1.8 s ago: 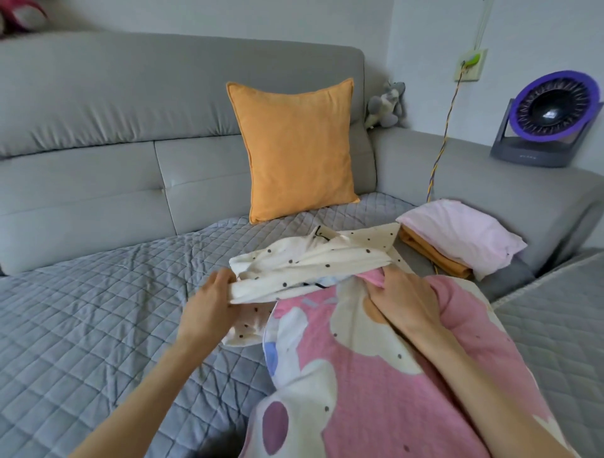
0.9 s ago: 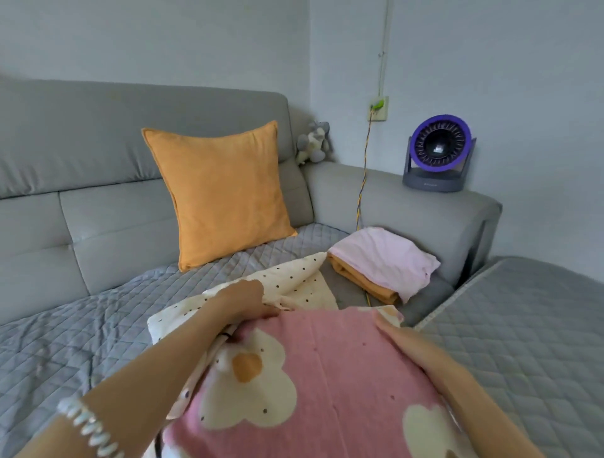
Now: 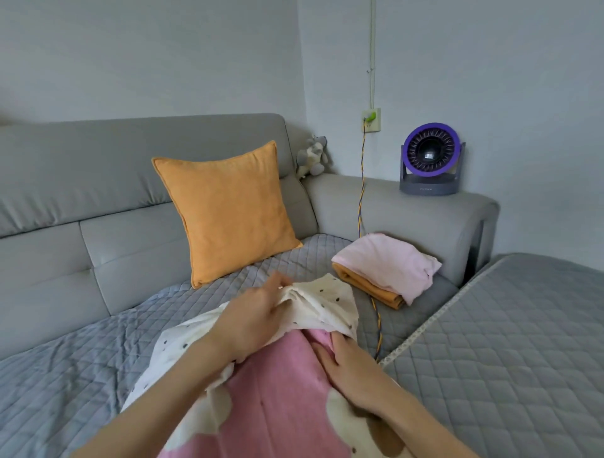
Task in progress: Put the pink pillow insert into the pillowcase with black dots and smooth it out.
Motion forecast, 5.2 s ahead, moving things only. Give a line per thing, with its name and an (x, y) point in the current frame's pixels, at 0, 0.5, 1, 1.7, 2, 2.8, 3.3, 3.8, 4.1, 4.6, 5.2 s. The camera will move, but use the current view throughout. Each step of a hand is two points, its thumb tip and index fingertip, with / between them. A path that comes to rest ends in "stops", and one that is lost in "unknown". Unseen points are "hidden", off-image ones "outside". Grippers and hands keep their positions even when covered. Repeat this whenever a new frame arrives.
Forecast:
pink floral pillow insert: (278, 401) (285, 441) outside outside outside (300, 438) outside outside outside outside outside
white pillowcase with black dots: (278, 312) (264, 321) (249, 331) (241, 362) (246, 350) (234, 345) (224, 381) (231, 360) (236, 338) (225, 343) (210, 350)

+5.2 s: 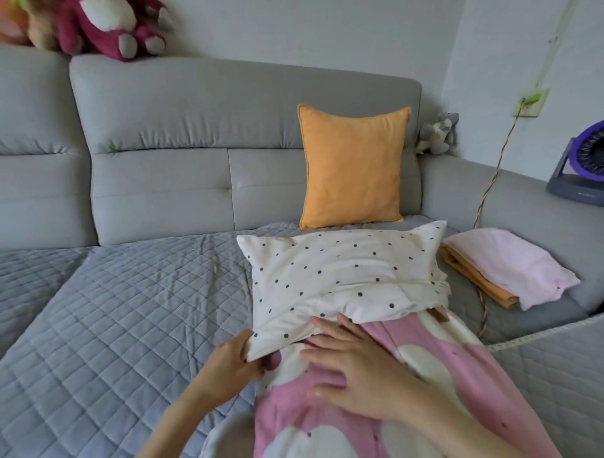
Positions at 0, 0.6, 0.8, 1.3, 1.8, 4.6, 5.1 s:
pink floral pillow insert: (406, 373) (394, 359) (412, 347) (446, 339) hidden (392, 369) (415, 393)
white pillowcase with black dots: (344, 274) (347, 287) (349, 285) (342, 282) (343, 278) (391, 265) (385, 258)
left hand: (266, 360)/(262, 352) (269, 230)/(269, 245) (256, 242)/(258, 252) (235, 251)/(231, 264) (243, 238)/(245, 245) (375, 278)/(363, 254) (452, 314)/(483, 312)
right hand: (298, 392)/(296, 360) (420, 249)/(419, 265) (436, 244)/(409, 252) (423, 250)/(418, 264) (414, 217)/(410, 229) (460, 323)/(440, 323) (469, 357)/(428, 349)

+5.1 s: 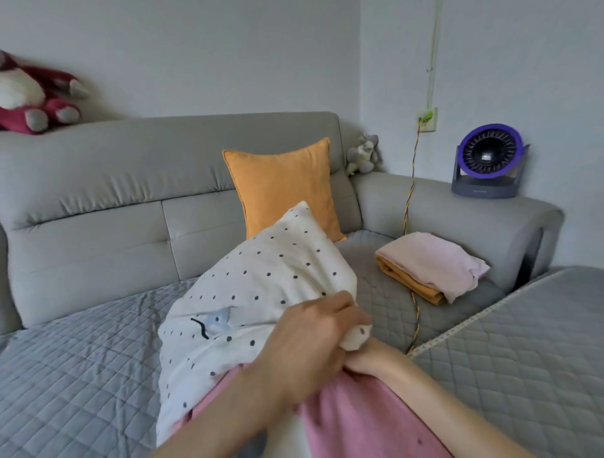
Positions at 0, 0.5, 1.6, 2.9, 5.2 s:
pink floral pillow insert: (340, 415) (340, 447) outside (292, 406) (270, 356)
white pillowcase with black dots: (260, 297) (248, 327) (258, 361) (250, 310) (240, 215)
left hand: (334, 334)/(365, 325) (283, 396)/(298, 375) (150, 423)/(166, 439) (224, 382)/(210, 371) (171, 282)/(162, 271)
right hand: (379, 367)/(348, 367) (310, 351)/(311, 292) (389, 351)/(385, 373) (321, 347)/(327, 341) (321, 258)/(338, 238)

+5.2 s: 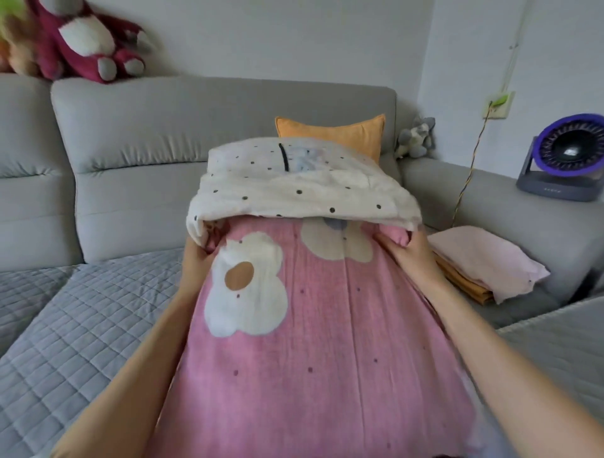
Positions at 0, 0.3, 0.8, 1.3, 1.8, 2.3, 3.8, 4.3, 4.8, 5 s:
pink floral pillow insert: (316, 321) (299, 346) (295, 322) (301, 356) (340, 316) (339, 357) (293, 407) (323, 383) (355, 358) (368, 380)
white pillowcase with black dots: (302, 179) (276, 231) (269, 236) (271, 241) (278, 242) (304, 251) (283, 290) (279, 279) (280, 292) (283, 307)
left hand: (231, 236)/(223, 224) (215, 290)/(218, 294) (239, 286)/(239, 289) (267, 299)/(258, 271) (362, 257)/(360, 251) (375, 291)/(377, 272) (212, 392)/(213, 386) (237, 345)/(233, 358) (253, 399)/(240, 415) (223, 423)/(227, 401)
right hand: (376, 235)/(395, 217) (279, 307)/(287, 274) (308, 283)/(304, 280) (283, 298)/(283, 307) (372, 297)/(362, 289) (374, 306)/(369, 312) (298, 410)/(303, 346) unknown

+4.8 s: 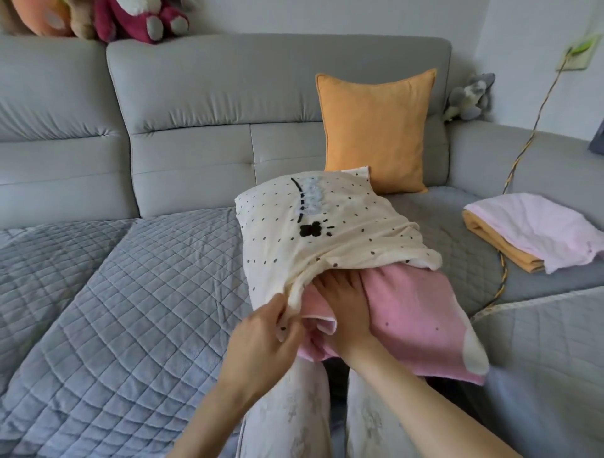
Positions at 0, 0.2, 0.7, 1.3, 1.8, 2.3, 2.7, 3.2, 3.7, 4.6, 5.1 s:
pink floral pillow insert: (392, 307) (406, 325) (399, 331) (430, 364) (371, 255) (354, 171) (398, 296) (341, 357) (377, 298) (338, 261) (321, 325)
white pillowcase with black dots: (326, 231) (328, 247) (334, 232) (348, 261) (328, 181) (364, 230) (347, 220) (349, 262) (357, 238) (345, 315) (331, 240)
left hand: (299, 323)/(287, 334) (273, 338)/(275, 324) (408, 277)/(396, 254) (442, 370)/(450, 326) (363, 212)/(380, 184) (352, 91)/(377, 56) (409, 271)/(414, 240) (290, 353)/(281, 326) (260, 290)/(254, 292) (245, 407)/(260, 358) (268, 385)/(258, 397)
right hand: (305, 331)/(309, 287) (319, 340)/(314, 313) (438, 297)/(428, 295) (460, 306)/(453, 304) (448, 199)/(450, 208) (465, 160)/(482, 167) (525, 272)/(553, 278) (347, 382)/(351, 299) (282, 279)/(282, 252) (313, 203)/(314, 203) (287, 302)/(304, 289)

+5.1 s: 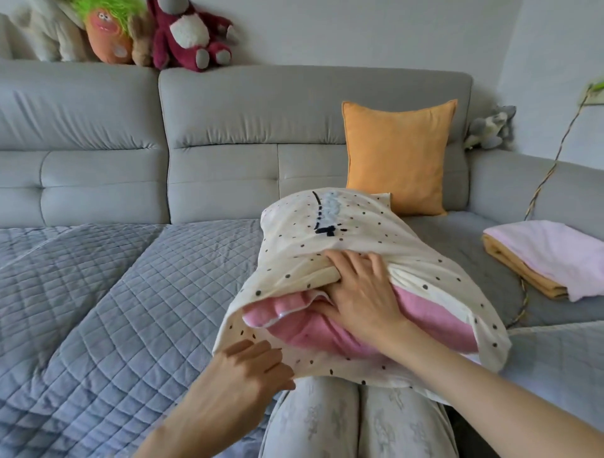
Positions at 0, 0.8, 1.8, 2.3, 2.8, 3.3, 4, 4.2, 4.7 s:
pink floral pillow insert: (340, 326) (367, 294) (359, 363) (371, 355) (382, 361) (488, 360) (408, 261) (410, 202) (404, 165)
white pillowcase with black dots: (354, 246) (339, 214) (352, 281) (345, 284) (360, 284) (376, 297) (433, 203) (416, 130) (361, 101)
left hand: (290, 372)/(279, 384) (294, 239)/(280, 207) (213, 347)/(228, 324) (221, 341)/(233, 329) (313, 350)/(316, 321) (464, 414)/(452, 415) (424, 208)/(430, 191) (413, 151)/(439, 121) (429, 76)/(465, 50)
right hand: (309, 301)/(325, 292) (344, 187)/(329, 191) (246, 373)/(243, 372) (250, 333)/(255, 339) (331, 385)/(313, 369) (464, 342)/(486, 332) (526, 234)/(538, 217) (559, 134)/(557, 118) (522, 85)/(512, 92)

